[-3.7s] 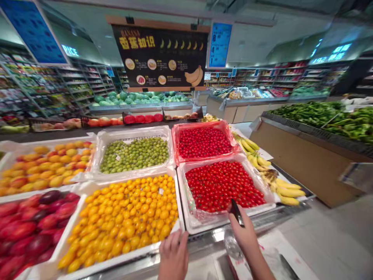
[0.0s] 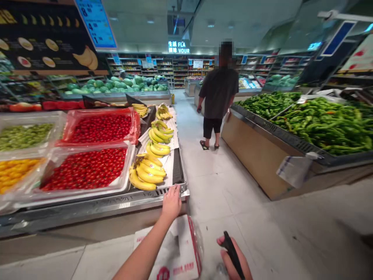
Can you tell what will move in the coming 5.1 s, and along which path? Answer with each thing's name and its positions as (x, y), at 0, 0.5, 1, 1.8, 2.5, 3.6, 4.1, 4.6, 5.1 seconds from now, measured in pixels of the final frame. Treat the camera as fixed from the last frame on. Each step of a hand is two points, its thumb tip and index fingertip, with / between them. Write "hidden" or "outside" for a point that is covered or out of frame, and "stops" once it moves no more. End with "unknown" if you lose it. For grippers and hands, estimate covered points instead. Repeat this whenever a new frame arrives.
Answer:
clear spray bottle with black trigger head: (227, 263) hidden hidden (199, 149) (193, 149) (190, 131) (191, 125) stops
left hand: (175, 201)/(178, 187) (182, 203)/(179, 185) (184, 201)/(179, 188) (190, 186)/(178, 189) (187, 184)/(178, 185) (187, 161)/(180, 158) (185, 154)/(178, 151) (185, 154)/(179, 151) (184, 157)/(179, 153)

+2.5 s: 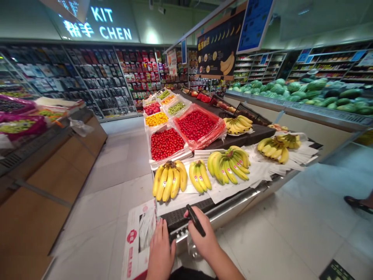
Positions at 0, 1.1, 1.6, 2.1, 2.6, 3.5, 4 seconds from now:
clear spray bottle with black trigger head: (195, 236) (252, 215) (283, 211) (275, 211) (271, 205) (284, 189) (322, 182)
left hand: (169, 239)/(166, 222) (208, 227)/(208, 212) (219, 217)/(218, 203) (219, 218)/(219, 204) (219, 218)/(218, 205) (225, 217)/(228, 205) (261, 195)/(265, 187)
right hand: (191, 224)/(185, 219) (247, 205)/(241, 201) (274, 201)/(270, 199) (266, 203)/(260, 199) (263, 194)/(260, 192) (276, 180)/(273, 180) (314, 172)/(309, 172)

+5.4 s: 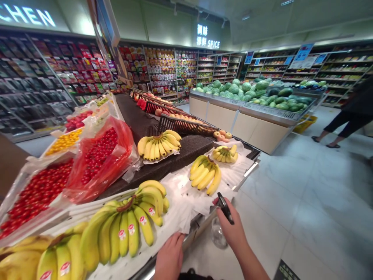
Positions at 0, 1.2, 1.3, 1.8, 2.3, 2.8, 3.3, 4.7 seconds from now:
clear spray bottle with black trigger head: (221, 222) (264, 188) (268, 186) (271, 180) (278, 175) (265, 170) (261, 164) (222, 164)
left hand: (175, 248)/(185, 235) (218, 213)/(226, 200) (217, 214)/(224, 198) (215, 214)/(223, 197) (217, 215)/(221, 198) (226, 206)/(222, 199) (233, 194)/(233, 189) (218, 206)/(219, 203)
right hand: (218, 209)/(215, 206) (260, 178)/(256, 177) (262, 175)/(259, 176) (265, 171)/(261, 171) (271, 165)/(267, 166) (258, 162)/(253, 163) (255, 157)/(251, 157) (215, 159)/(213, 160)

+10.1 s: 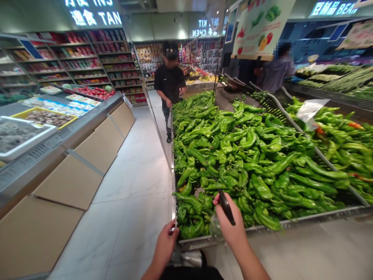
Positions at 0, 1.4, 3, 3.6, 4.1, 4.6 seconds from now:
clear spray bottle with black trigger head: (220, 219) (300, 221) (368, 179) (349, 174) (336, 177) (341, 188)
left hand: (177, 227)/(176, 219) (202, 234)/(197, 228) unknown
right hand: (216, 204)/(214, 200) (291, 204)/(286, 200) (358, 168)/(347, 165) (339, 163)/(329, 161) (324, 166)/(319, 167) (327, 178)/(322, 178)

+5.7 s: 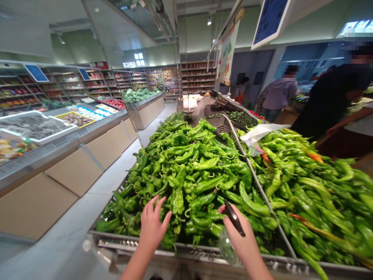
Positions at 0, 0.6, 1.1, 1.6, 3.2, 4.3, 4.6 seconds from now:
clear spray bottle with black trigger head: (230, 233) (250, 272) outside outside outside outside outside
left hand: (167, 210)/(164, 198) (172, 225)/(168, 211) (177, 239)/(176, 222) (188, 277)/(192, 255) (304, 271)/(293, 249) outside/(298, 260) outside/(304, 268)
right hand: (224, 216)/(221, 214) (241, 259)/(236, 255) (266, 268)/(260, 260) outside outside outside outside

